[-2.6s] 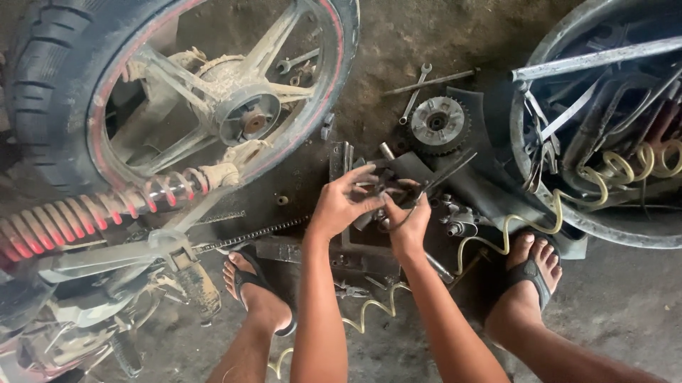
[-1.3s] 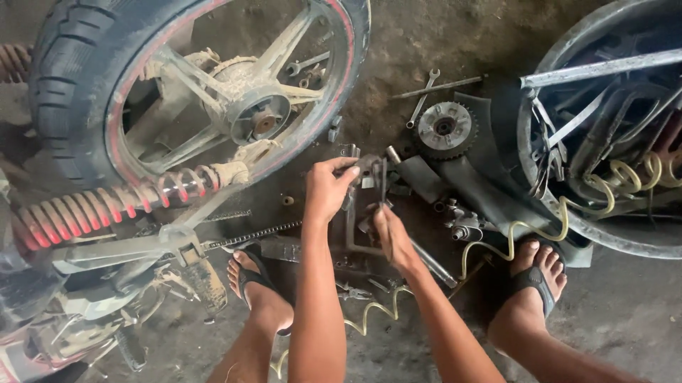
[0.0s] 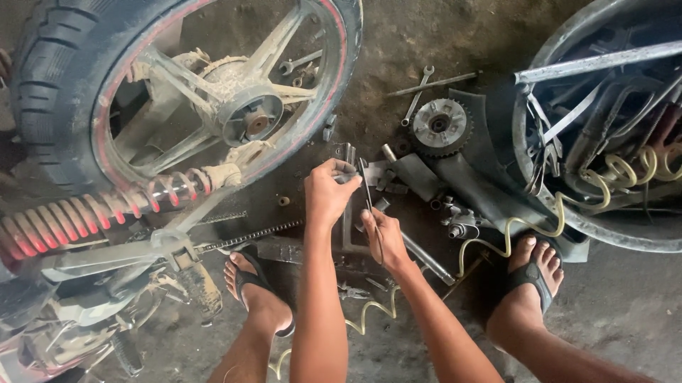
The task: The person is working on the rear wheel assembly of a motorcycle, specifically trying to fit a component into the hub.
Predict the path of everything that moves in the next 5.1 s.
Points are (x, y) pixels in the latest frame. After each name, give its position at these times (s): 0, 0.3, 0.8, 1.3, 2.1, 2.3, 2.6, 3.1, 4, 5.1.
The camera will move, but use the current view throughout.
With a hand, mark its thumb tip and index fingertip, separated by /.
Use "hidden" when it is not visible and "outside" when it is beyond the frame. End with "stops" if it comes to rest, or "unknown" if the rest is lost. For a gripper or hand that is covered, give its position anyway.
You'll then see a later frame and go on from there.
large metal scissors: (370, 204) (381, 194) (445, 121) stops
black rubber damper block: (344, 176) (339, 177) (322, 186) (315, 184) (310, 157) (297, 151) (277, 138) (284, 140) (276, 133) (259, 147)
grey rubber strip: (354, 174) (350, 176) (337, 188) (335, 185) (314, 153) (300, 146) (278, 134) (291, 137) (281, 129) hidden
left hand: (356, 180)/(352, 173) (351, 178)/(346, 171) (329, 187)/(321, 175) (330, 182)/(317, 175) (315, 165)/(298, 156) (296, 157)/(283, 157) (279, 139)/(269, 148) (287, 127)/(291, 150) (277, 139)/(279, 157) (258, 149)/(247, 161)
right hand: (366, 210)/(366, 231) (371, 203)/(375, 218) (375, 174)/(382, 163) (360, 146)/(360, 140) (327, 135)/(322, 126) (331, 134)/(328, 124) (315, 143)/(305, 134) (298, 148)/(299, 136) (291, 126)/(287, 121) (280, 133)/(280, 126)

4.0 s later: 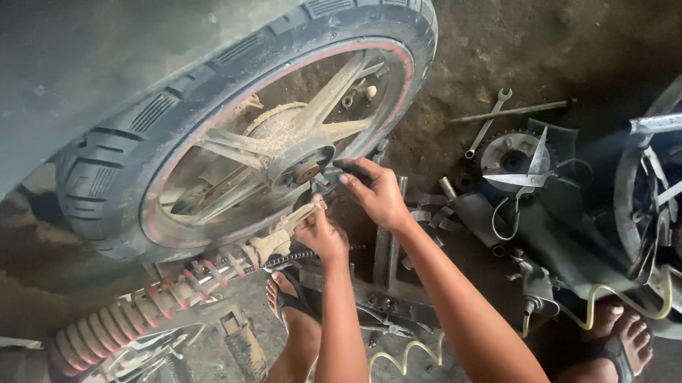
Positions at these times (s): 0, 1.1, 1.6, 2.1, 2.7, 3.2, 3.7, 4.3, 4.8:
black rubber damper block: (324, 182) (303, 183) (299, 183) (293, 182) (290, 179) (288, 180) hidden hidden hidden
black rubber damper block: hidden hidden hidden (323, 156) (324, 156) (323, 156) (375, 172) (524, 160) (500, 176)
left hand: (324, 189)/(326, 212) (303, 186)/(291, 196) (302, 184)/(267, 199) (310, 178)/(255, 177) (310, 183)/(263, 188) (307, 183)/(260, 184) (333, 198)/(343, 220) (423, 233)/(419, 207) (438, 226)/(421, 202)
right hand: (340, 172)/(336, 166) (327, 175)/(328, 169) (317, 169)/(345, 124) (320, 173)/(323, 120) (322, 170)/(326, 121) (317, 171)/(325, 120) (373, 181)/(371, 170) (511, 164)/(535, 141) (489, 175)/(498, 158)

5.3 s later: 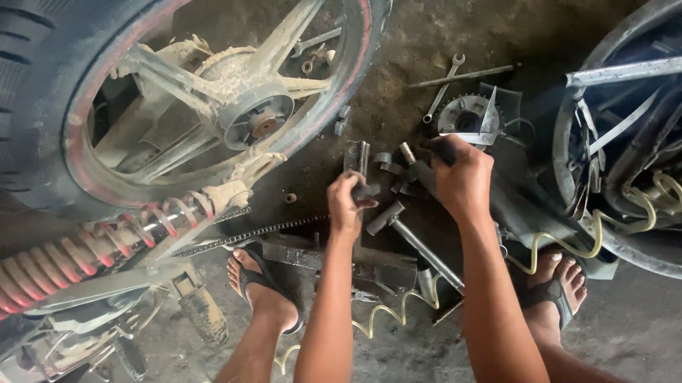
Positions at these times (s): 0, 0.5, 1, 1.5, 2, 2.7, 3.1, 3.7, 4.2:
black rubber damper block: (442, 150) (436, 154) (389, 166) (389, 162) (386, 163) (372, 167) (368, 176) (353, 164) (301, 125)
grey rubber strip: (365, 193) (384, 164) (376, 169) (365, 172) (366, 173) (362, 174) (359, 182) (346, 163) hidden
left hand: (355, 176)/(364, 179) (396, 174)/(386, 171) (382, 183)/(393, 165) (368, 182)/(386, 171) (363, 181)/(376, 167) (369, 180)/(374, 176) (368, 187)/(351, 171) (347, 170)/(339, 166) (296, 129)/(300, 146)
right hand: (433, 157)/(431, 143) (428, 156)/(427, 146) (380, 169)/(374, 168) (404, 164)/(398, 160) (389, 165)/(384, 160) (370, 170)/(369, 159) (373, 173)/(370, 161) (349, 174)/(355, 145) (297, 120)/(297, 112)

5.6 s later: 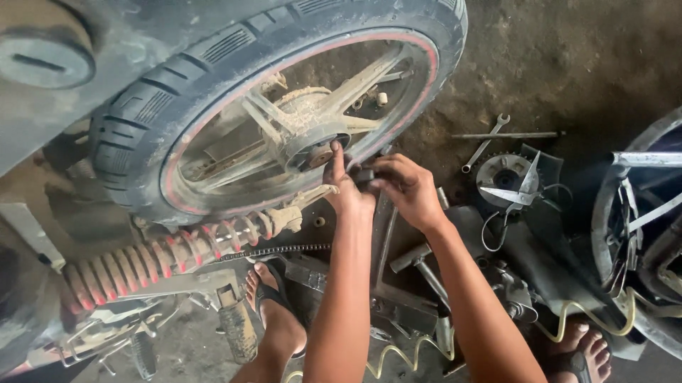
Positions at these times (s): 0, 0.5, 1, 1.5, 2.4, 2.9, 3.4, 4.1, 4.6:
black rubber damper block: (363, 174) (373, 165) (346, 157) (344, 151) (336, 147) (336, 145) (337, 146) (333, 144) (326, 145)
grey rubber strip: (360, 176) (365, 167) (342, 153) (340, 149) hidden hidden hidden hidden hidden
left hand: (336, 134)/(351, 153) (344, 139)/(353, 158) (355, 156)/(353, 160) (358, 160)/(353, 163) (343, 152)/(340, 160) (340, 154)/(339, 165) (340, 153)/(335, 166) (340, 150)/(331, 157) (333, 157)/(311, 162)
right hand: (371, 177)/(369, 164) (381, 161)/(380, 147) (356, 164)/(360, 152) (350, 155)/(358, 146) (335, 147)/(353, 113) (332, 146)/(350, 123) (339, 152)/(343, 108) (337, 146)/(342, 91) (330, 147)/(340, 93)

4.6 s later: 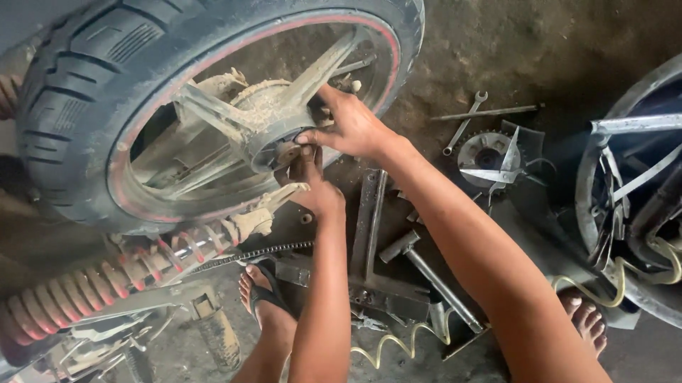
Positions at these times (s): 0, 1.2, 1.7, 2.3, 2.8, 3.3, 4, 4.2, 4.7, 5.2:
black rubber damper block: hidden hidden hidden (427, 154) (422, 165) (404, 173) (397, 173) (399, 176) (381, 179) (351, 159)
grey rubber strip: hidden hidden (399, 186) (403, 188) (402, 191) (396, 167) (388, 171) (370, 170) (373, 177) (339, 168)
left hand: (307, 149)/(287, 156) (308, 146)/(294, 155) (336, 168)/(341, 170) (427, 220)/(411, 202) (405, 197)/(396, 191) (397, 178)/(392, 167) (386, 170)/(384, 165) (368, 164)/(366, 162) (376, 173)/(369, 168) (334, 173)/(338, 177)
right hand: (301, 139)/(306, 81) (301, 136)/(316, 117) (340, 132)/(342, 86) (411, 157)/(419, 143) (411, 167)/(418, 154) (416, 173)/(418, 165) (397, 181)/(400, 176) (406, 175)/(406, 171) (385, 180)/(380, 174) (341, 159)/(353, 152)

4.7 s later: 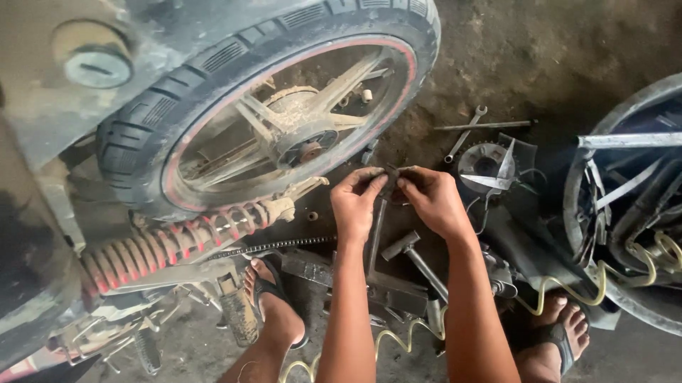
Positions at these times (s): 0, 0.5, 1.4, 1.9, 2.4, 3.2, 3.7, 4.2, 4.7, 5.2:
black rubber damper block: (391, 182) (367, 162) (332, 150) (359, 175) (363, 178) (364, 173) (324, 148) (310, 146) stops
grey rubber strip: (386, 179) (355, 170) (357, 171) (359, 172) (362, 173) (361, 171) (322, 152) (311, 144) (313, 164) (313, 163)
left hand: (387, 176)/(380, 172) (348, 175)/(351, 178) (324, 185)/(319, 204) (337, 181)/(337, 187) (349, 177)/(353, 171) (343, 182)/(351, 176) (315, 178)/(299, 178) (313, 173)/(283, 177) (307, 162)/(295, 146) (296, 149)/(245, 176)
right hand: (396, 182)/(391, 177) (357, 162)/(369, 155) (310, 150)/(329, 141) (361, 181)/(369, 164) (368, 177)/(375, 165) (363, 179)/(371, 155) (329, 157)/(334, 140) (316, 150)/(323, 133) (311, 146)/(326, 138) (307, 143)/(321, 136)

